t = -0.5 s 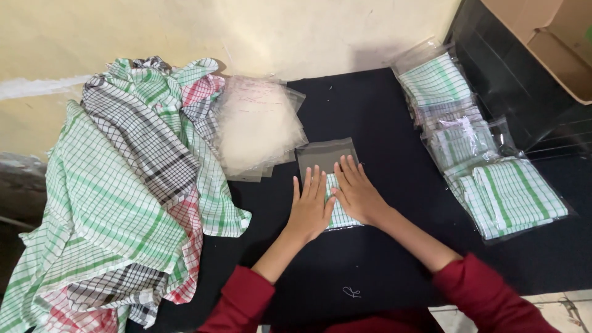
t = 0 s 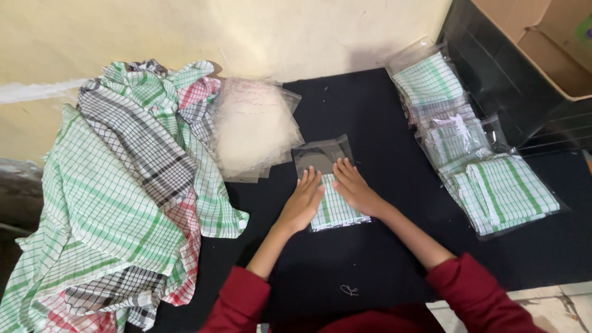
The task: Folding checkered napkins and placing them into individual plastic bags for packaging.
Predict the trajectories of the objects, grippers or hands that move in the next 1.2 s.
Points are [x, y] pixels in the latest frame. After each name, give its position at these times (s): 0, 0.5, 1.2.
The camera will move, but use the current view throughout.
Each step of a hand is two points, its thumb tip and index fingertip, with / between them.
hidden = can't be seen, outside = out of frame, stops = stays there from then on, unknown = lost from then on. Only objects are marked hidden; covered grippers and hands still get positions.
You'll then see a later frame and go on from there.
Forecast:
green checkered napkin in clear plastic bag: [331, 188] [331, 189] [446, 96]
left hand: [324, 187]/[320, 172] [297, 179]/[295, 172] [298, 182]/[296, 175]
right hand: [333, 183]/[332, 166] [352, 177]/[357, 180] [471, 93]/[500, 66]

